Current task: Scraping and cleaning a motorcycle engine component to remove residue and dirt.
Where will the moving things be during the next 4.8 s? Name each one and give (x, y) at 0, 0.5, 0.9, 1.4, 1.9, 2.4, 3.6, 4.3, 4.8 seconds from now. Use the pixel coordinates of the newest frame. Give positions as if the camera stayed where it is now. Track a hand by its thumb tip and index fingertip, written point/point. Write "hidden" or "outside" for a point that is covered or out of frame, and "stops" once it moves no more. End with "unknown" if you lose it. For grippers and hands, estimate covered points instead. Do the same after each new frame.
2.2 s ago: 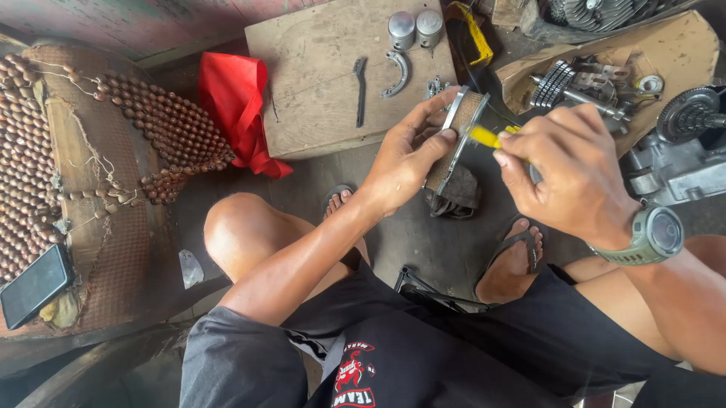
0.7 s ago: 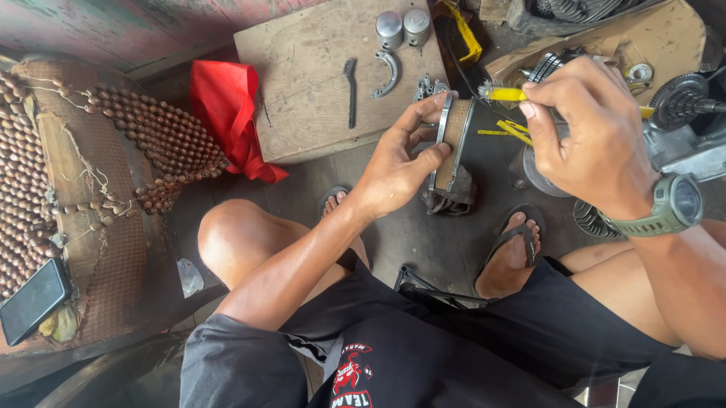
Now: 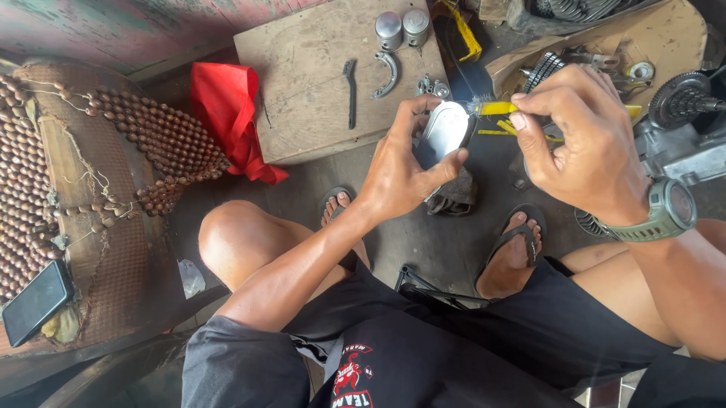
oval metal air filter: (445, 138) (429, 133) (430, 155) (424, 155) (434, 163) stops
yellow-handled wire brush: (507, 108) (493, 118) (491, 116) (491, 115) (471, 138) (463, 149) (456, 159) (461, 154) (463, 153)
left hand: (463, 155)/(439, 107) (450, 130)/(442, 99) (438, 123)/(444, 109) (399, 102)/(435, 114) (418, 110)/(449, 110) (420, 116)/(453, 117) (416, 111)/(460, 117) (419, 112)/(462, 113) (415, 111)/(461, 108)
right hand: (519, 110)/(525, 106) (503, 120)/(505, 115) (502, 118)/(508, 114) (502, 118)/(506, 112) (478, 144)/(486, 143) (473, 153)/(478, 156) (464, 162)/(472, 169) (468, 156)/(480, 162) (473, 156)/(483, 162)

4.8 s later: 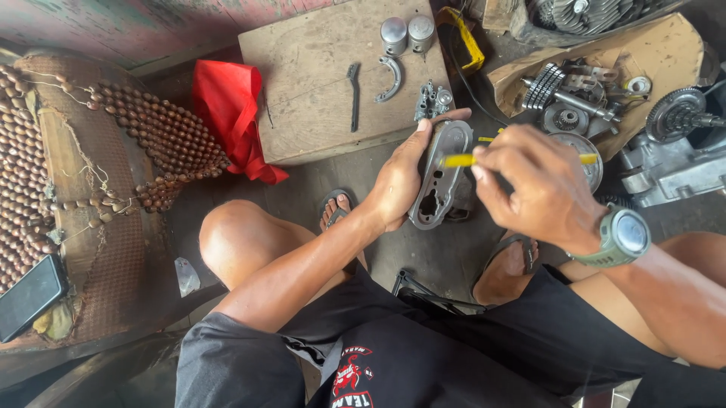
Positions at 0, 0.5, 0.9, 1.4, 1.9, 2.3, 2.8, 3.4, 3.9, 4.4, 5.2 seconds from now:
yellow-handled wire brush: (470, 160) (471, 155) (480, 145) (485, 138) (465, 152) (472, 142) (467, 147) (465, 150) (471, 144) (473, 143) (465, 149)
left hand: (423, 117)/(468, 116) (425, 115)/(468, 109) (426, 117)/(463, 101) (423, 124)/(461, 111) (413, 116)/(454, 114) (415, 118)/(458, 117) (415, 120)/(455, 118) (417, 122)/(457, 123) (410, 115)/(452, 114) (414, 119)/(453, 116) (410, 119)/(453, 102)
right hand: (479, 163)/(489, 169) (479, 158)/(492, 167) (488, 147)/(498, 148) (492, 139)/(506, 145) (473, 159)/(486, 159) (478, 149)/(492, 157) (473, 156)/(487, 154) (472, 157)/(485, 157) (477, 152)/(491, 150) (479, 152)/(494, 152) (467, 156)/(477, 159)

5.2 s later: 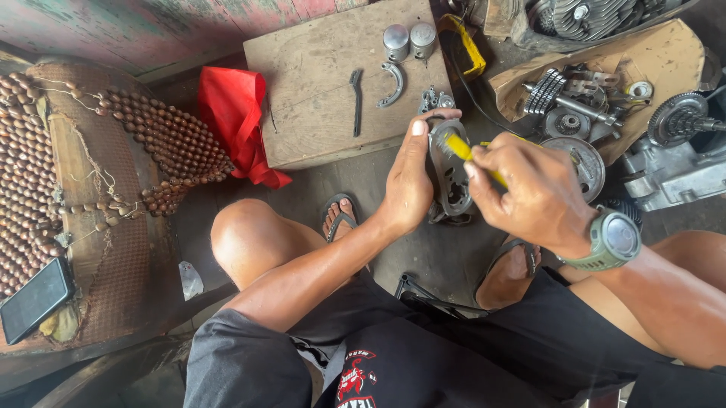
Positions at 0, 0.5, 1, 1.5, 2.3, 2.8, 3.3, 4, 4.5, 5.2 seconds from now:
yellow-handled wire brush: (466, 153) (467, 153) (468, 145) (475, 127) (480, 137) (478, 138) (485, 130) stops
left hand: (412, 124)/(454, 107) (415, 124)/(456, 108) (419, 113)/(460, 108) (412, 105)/(453, 101) (426, 112)/(467, 110) (424, 114)/(463, 108) (424, 114)/(462, 110) (420, 112)/(461, 107) (429, 118)/(466, 111) (426, 116)/(467, 113)
right hand: (468, 160)/(478, 163) (468, 157)/(479, 162) (475, 152)/(483, 148) (479, 135)/(492, 132) (483, 150)/(498, 147) (481, 151)/(496, 144) (490, 140)/(504, 135) (494, 139)/(509, 134) stops

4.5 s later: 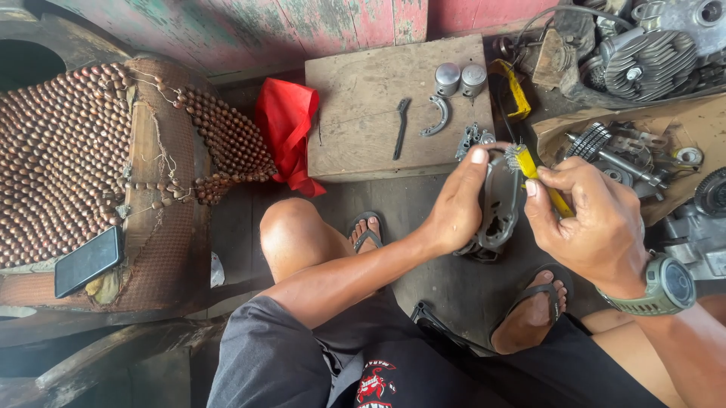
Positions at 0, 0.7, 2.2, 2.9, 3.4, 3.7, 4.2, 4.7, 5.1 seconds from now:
oval metal air filter: (500, 201) (496, 202) (486, 191) (482, 190) (488, 200) (484, 194) (487, 199) (479, 190) (479, 192)
left hand: (479, 150)/(514, 149) (475, 148)/(514, 151) (462, 130)/(513, 150) (457, 128)/(513, 152) (466, 137)/(515, 187) (458, 130)/(514, 157) (465, 135)/(514, 190) (452, 126)/(510, 149) (455, 128)/(512, 155)

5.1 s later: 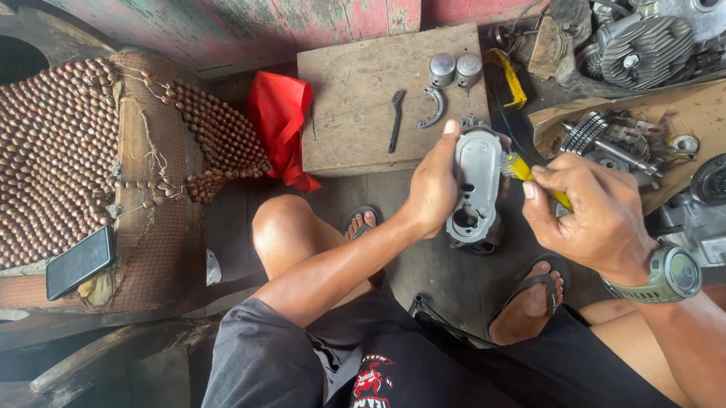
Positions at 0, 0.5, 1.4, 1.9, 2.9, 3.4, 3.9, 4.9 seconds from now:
yellow-handled wire brush: (528, 175) (536, 169) (518, 183) (529, 173) (517, 186) (517, 182) (523, 175) (522, 180)
left hand: (450, 120)/(508, 147) (461, 128)/(513, 176) (442, 112)/(502, 137) (450, 119)/(510, 149) (437, 110)/(496, 135) (437, 113)/(496, 139) (445, 119)/(501, 142) (446, 130)/(499, 136)
right hand: (531, 183)/(547, 181) (540, 176)/(556, 172) (523, 190)/(542, 193) (531, 182)/(547, 182) (521, 194)/(540, 193) (522, 191)/(540, 190) (529, 182)/(546, 183) (527, 188)/(544, 188)

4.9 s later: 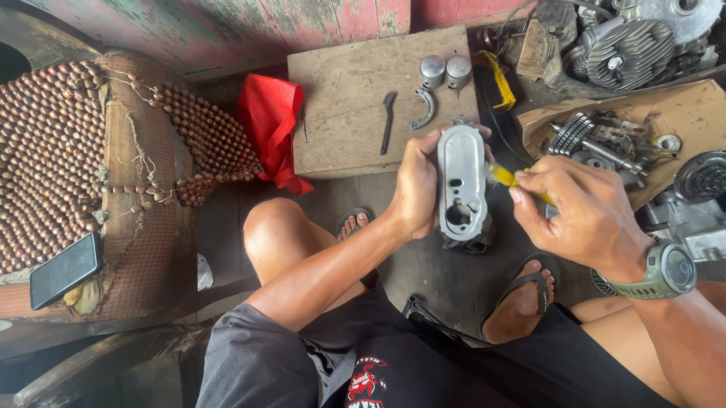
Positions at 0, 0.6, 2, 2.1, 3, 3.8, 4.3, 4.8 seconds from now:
oval metal air filter: (462, 181) (463, 170) (466, 170) (465, 171) (464, 170) (461, 165) (462, 166) (457, 160)
yellow-handled wire brush: (512, 180) (514, 183) (516, 184) (515, 182) (511, 192) (504, 196) (509, 188) (502, 197)
left hand: (436, 131)/(489, 136) (435, 127)/(484, 119) (445, 118)/(494, 144) (447, 121)/(493, 141) (448, 121)/(493, 142) (442, 119)/(484, 132) (442, 121)/(484, 132) (434, 116)/(478, 127)
right hand: (517, 188)/(533, 188) (521, 188)/(536, 188) (521, 190)/(538, 191) (521, 189)/(538, 189) (518, 199)/(532, 197) (511, 202)/(526, 201) (517, 196)/(533, 195) (510, 203)/(526, 205)

